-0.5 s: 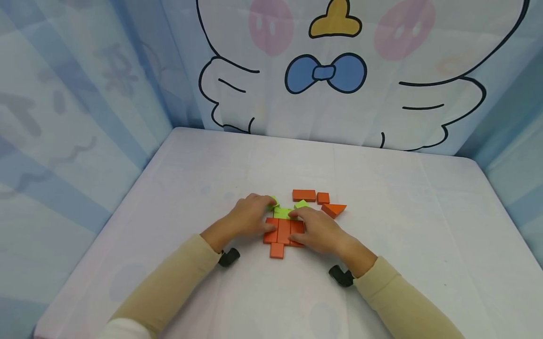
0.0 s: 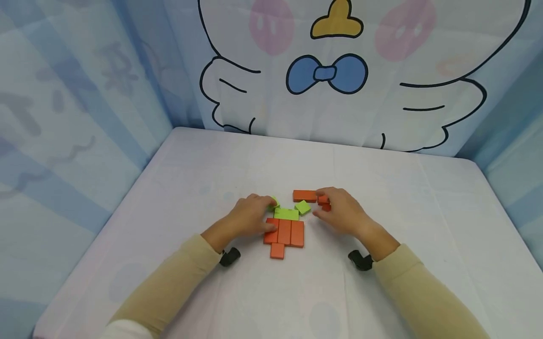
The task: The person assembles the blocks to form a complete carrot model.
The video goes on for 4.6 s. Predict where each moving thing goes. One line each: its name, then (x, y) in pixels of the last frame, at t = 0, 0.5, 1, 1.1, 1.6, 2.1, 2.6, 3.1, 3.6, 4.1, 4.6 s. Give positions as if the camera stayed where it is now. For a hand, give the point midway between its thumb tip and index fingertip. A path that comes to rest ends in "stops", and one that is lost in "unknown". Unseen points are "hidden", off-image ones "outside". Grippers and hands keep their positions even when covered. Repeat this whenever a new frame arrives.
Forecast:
small orange square block: (323, 200) (323, 198) (321, 199) (321, 199) (317, 198) (316, 198) (316, 195) (310, 201) (302, 219) (296, 237) (294, 247)
right hand: (315, 202) (323, 195) (321, 194) (321, 194) (317, 195) (317, 196) (319, 194) (312, 201) (305, 218) (298, 237) (296, 247)

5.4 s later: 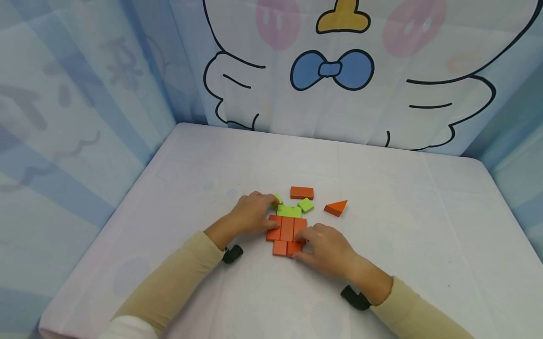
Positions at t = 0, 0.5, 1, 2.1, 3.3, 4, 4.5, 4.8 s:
orange rectangular block: (302, 192) (302, 192) (302, 192) (302, 192) (307, 198) (292, 249) (285, 264) (285, 262)
right hand: (297, 248) (298, 248) (298, 246) (312, 189) (317, 201) (303, 248) (297, 262) (296, 262)

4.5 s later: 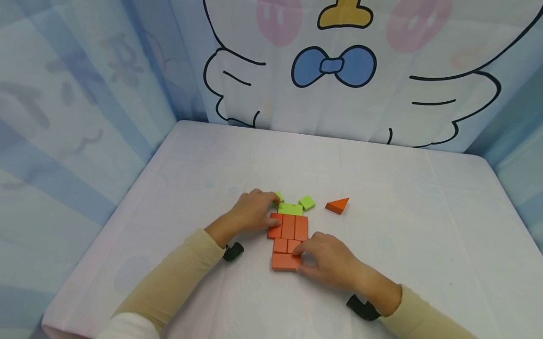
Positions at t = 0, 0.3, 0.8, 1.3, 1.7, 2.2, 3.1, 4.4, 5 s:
orange triangular block: (338, 205) (338, 205) (338, 205) (338, 205) (338, 205) (338, 205) (338, 204) (322, 222) (296, 268)
right hand: (298, 261) (298, 261) (298, 262) (296, 258) (294, 258) (296, 257) (340, 206) (324, 223) (296, 268)

